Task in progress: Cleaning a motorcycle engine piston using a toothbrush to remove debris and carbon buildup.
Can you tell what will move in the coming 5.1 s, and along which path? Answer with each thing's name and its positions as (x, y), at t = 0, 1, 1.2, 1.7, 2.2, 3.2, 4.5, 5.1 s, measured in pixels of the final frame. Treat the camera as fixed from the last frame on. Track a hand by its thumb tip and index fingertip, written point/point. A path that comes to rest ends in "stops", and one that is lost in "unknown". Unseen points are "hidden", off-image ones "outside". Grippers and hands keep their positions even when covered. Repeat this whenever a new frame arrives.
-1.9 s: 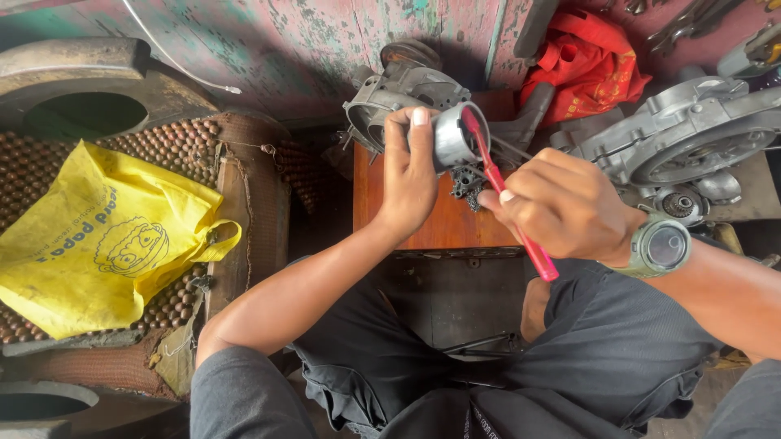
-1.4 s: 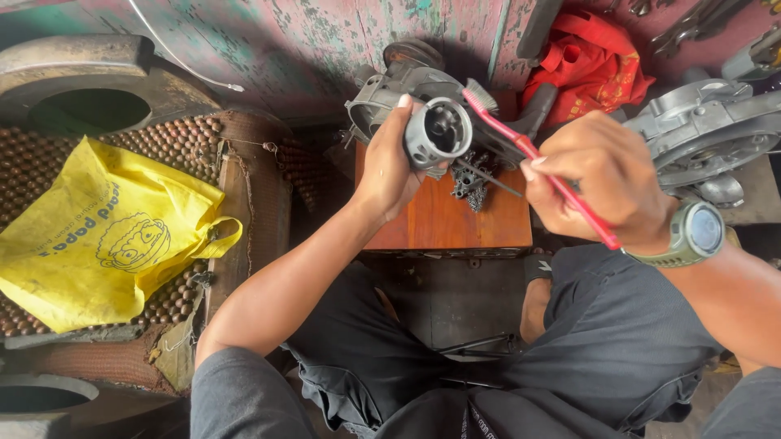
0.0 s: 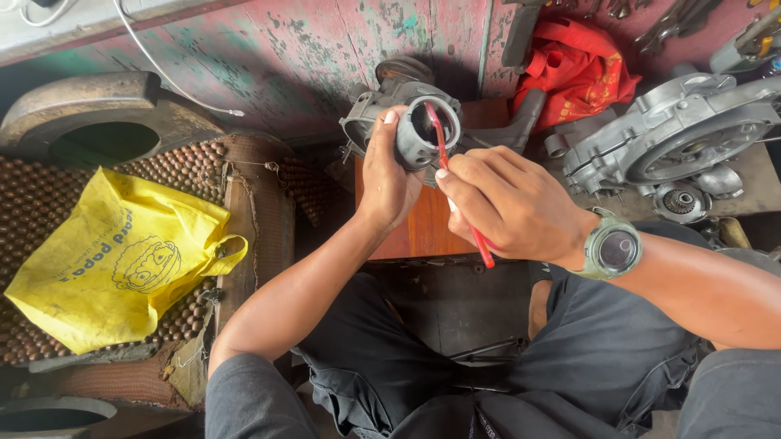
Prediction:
silver metal piston: (428, 132) (441, 147) (434, 139) (442, 139) (443, 150) (441, 153) (456, 139) (429, 163)
red toothbrush: (455, 185) (495, 198) (527, 220) (494, 207) (476, 213) (485, 220) (507, 218) (510, 233)
left hand: (390, 113)/(415, 119) (411, 119)/(436, 133) (401, 110)/(431, 121) (403, 116)/(436, 123) (392, 127)/(418, 125) (391, 128)/(419, 125) (408, 115)/(440, 115) (387, 154)/(420, 145)
right hand: (459, 192)/(447, 177) (486, 210)/(482, 193) (521, 240)/(511, 215) (488, 225)/(485, 203) (464, 234)/(467, 215) (469, 244)/(477, 228) (488, 245)/(498, 225) (512, 241)/(497, 237)

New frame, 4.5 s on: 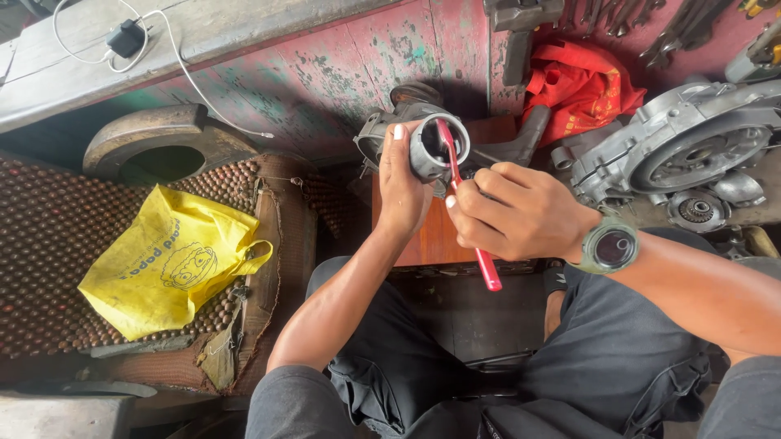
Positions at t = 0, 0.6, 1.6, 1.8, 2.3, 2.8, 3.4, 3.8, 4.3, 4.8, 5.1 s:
silver metal piston: (439, 146) (423, 171) (437, 195) (438, 195) (442, 201) (440, 199) (443, 200) (433, 201) (434, 196) stops
red toothbrush: (467, 205) (475, 220) (457, 227) (453, 228) (462, 236) (456, 236) (448, 242) (460, 243) (452, 233) (451, 236) (457, 239)
left hand: (397, 128)/(425, 128) (386, 163)/(415, 155) (404, 193)/(422, 184) stops
right hand: (450, 227)/(462, 212) (476, 226)/(465, 224) (454, 220)/(451, 213) (452, 223)/(448, 218) (459, 228)/(457, 231) (455, 232)/(449, 230) (444, 238)/(443, 238) (461, 241)/(455, 234) (449, 229)/(445, 224) (446, 233)/(443, 230) (453, 235)/(451, 234)

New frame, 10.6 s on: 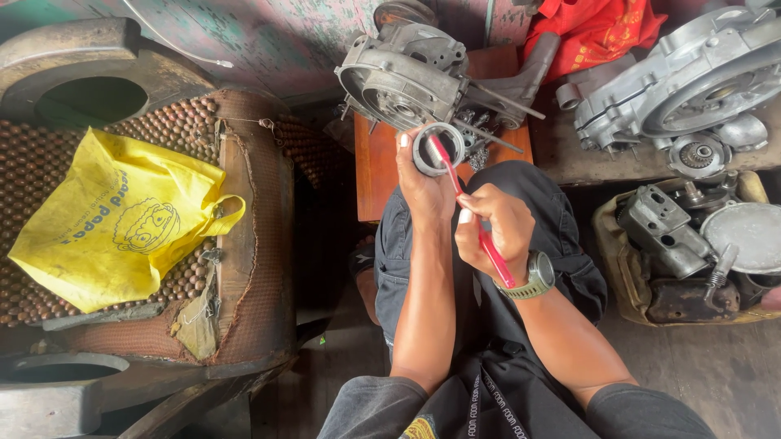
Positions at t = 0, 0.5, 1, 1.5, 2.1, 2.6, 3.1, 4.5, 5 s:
right hand: (469, 206)/(461, 204) (459, 194)/(456, 197) (471, 199)/(463, 201) (458, 197)/(457, 198) (472, 189)/(465, 190) (473, 196)/(466, 196) (467, 192)/(464, 193) (465, 199)/(460, 204) (458, 196)/(455, 201)

